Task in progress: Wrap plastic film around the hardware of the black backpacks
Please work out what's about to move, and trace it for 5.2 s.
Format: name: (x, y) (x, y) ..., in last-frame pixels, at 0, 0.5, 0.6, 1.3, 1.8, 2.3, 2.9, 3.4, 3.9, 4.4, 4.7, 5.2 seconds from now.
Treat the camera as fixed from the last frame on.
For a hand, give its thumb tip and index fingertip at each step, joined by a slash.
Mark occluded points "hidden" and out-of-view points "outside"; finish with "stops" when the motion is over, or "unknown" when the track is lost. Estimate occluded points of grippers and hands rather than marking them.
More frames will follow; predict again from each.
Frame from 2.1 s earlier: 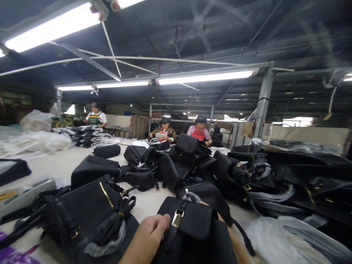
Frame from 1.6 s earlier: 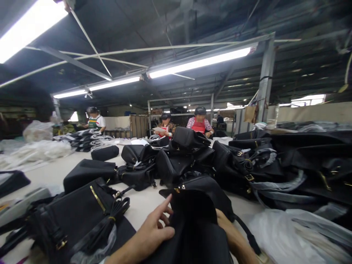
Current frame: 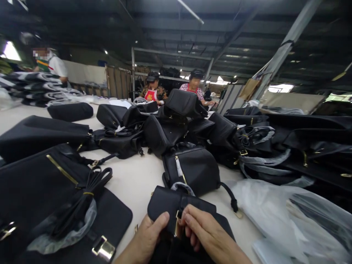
black backpack with gold buckle: (184, 231) (182, 232) (182, 232) (182, 234) (180, 234) (178, 247) outside (172, 262) (178, 263) outside outside outside
left hand: (168, 212)/(175, 219) (164, 213)/(169, 230) (165, 213)/(169, 227) (166, 216)/(165, 243) (163, 214)/(166, 238) (165, 213)/(167, 241) (166, 216)/(170, 243) (165, 217)/(170, 244) (167, 218)/(174, 242) (166, 220)/(170, 249) (166, 226)/(168, 253) (168, 223)/(169, 252)
right hand: (183, 213)/(182, 230) (170, 250)/(180, 240) (170, 243)/(182, 239) (179, 243)/(178, 242) (178, 243)/(175, 246) (172, 241)/(173, 253) (186, 226)/(185, 238) (177, 229)/(180, 235) (189, 221)/(192, 232) unknown

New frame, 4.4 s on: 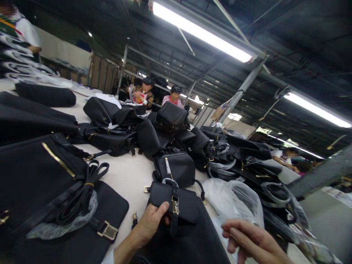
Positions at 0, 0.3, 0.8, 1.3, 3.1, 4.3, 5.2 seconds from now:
black backpack with gold buckle: (179, 235) (179, 233) (173, 234) (174, 236) (185, 253) (182, 248) (177, 229)
left hand: (169, 201)/(168, 222) (170, 204)/(167, 224) (169, 203)/(167, 224) (170, 205)/(169, 227) (172, 205)/(169, 210) (170, 206)/(172, 213) (182, 229)/(187, 226)

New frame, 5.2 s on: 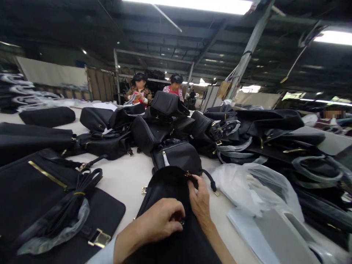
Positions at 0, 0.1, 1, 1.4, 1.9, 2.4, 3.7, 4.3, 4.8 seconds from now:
black backpack with gold buckle: (176, 231) (177, 229) (181, 224) (182, 221) (184, 212) (183, 204) (182, 207) (183, 207) (175, 205)
left hand: (179, 232)/(185, 228) (184, 238)/(192, 229) (185, 217)/(190, 225) (186, 230)/(192, 218) (170, 194)/(179, 192) (172, 190)/(176, 195) (181, 214)/(184, 220) (174, 215)/(179, 219) (155, 177)/(151, 187)
right hand: (192, 180)/(191, 176) (193, 181)/(192, 176) (193, 179)/(194, 173) (194, 178)/(192, 181) (188, 182)/(188, 192) (195, 207)/(192, 200) (193, 202)/(190, 197) (194, 202)/(191, 196) (197, 201)/(191, 196)

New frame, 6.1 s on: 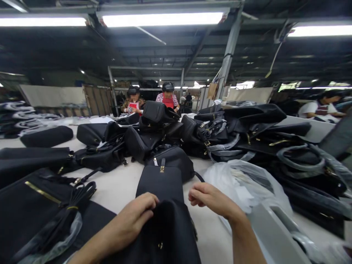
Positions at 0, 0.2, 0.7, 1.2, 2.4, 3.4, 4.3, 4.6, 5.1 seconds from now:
black backpack with gold buckle: (164, 227) (156, 228) (138, 227) (146, 221) (144, 209) (142, 207) (143, 205) (143, 206) (142, 208)
left hand: (150, 214)/(154, 216) (145, 195)/(148, 199) (136, 190)/(137, 194) (173, 196)/(171, 202) (170, 193)/(168, 203) stops
right hand: (186, 192)/(190, 199) (181, 205)/(187, 213) (173, 210)/(173, 204) (173, 197)/(176, 191) (173, 189)/(171, 198) (172, 189)/(170, 201) (172, 190)/(171, 193) (172, 188)/(171, 194) (172, 186)/(175, 196)

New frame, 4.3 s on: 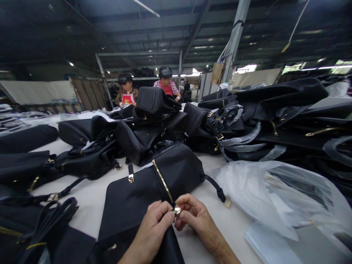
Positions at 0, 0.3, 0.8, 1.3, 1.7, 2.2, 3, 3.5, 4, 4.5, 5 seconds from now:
black backpack with gold buckle: (137, 231) (138, 233) (137, 236) (137, 231) (137, 230) (137, 229) outside (138, 228) outside outside outside
left hand: (174, 211)/(170, 226) (175, 212)/(170, 226) (175, 215)/(170, 227) (175, 214)/(174, 228) (171, 206)/(179, 219) (164, 200)/(172, 201) (75, 239)/(87, 240) (128, 185)/(127, 179) (108, 227)/(110, 232) outside unknown
right hand: (178, 210)/(177, 211) (178, 207)/(177, 214) (178, 204)/(183, 216) (190, 196)/(188, 190) (191, 193)/(190, 187) (184, 196)/(182, 193) (183, 201)/(181, 197) (184, 198)/(180, 195) (183, 199)/(180, 195) (157, 255)/(150, 242) (149, 242)/(156, 186)

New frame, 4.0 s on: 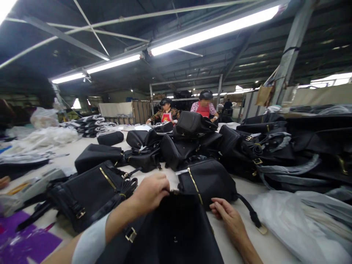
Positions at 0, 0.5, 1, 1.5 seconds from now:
black backpack with gold buckle: (173, 235) (179, 241) (179, 233) (176, 221)
left hand: (165, 193)/(166, 195) (162, 253)/(162, 256) (107, 232)/(127, 222) outside/(139, 234)
right hand: (213, 201)/(211, 201) (192, 219)/(187, 216) (196, 189)/(197, 174) (202, 209)/(205, 187)

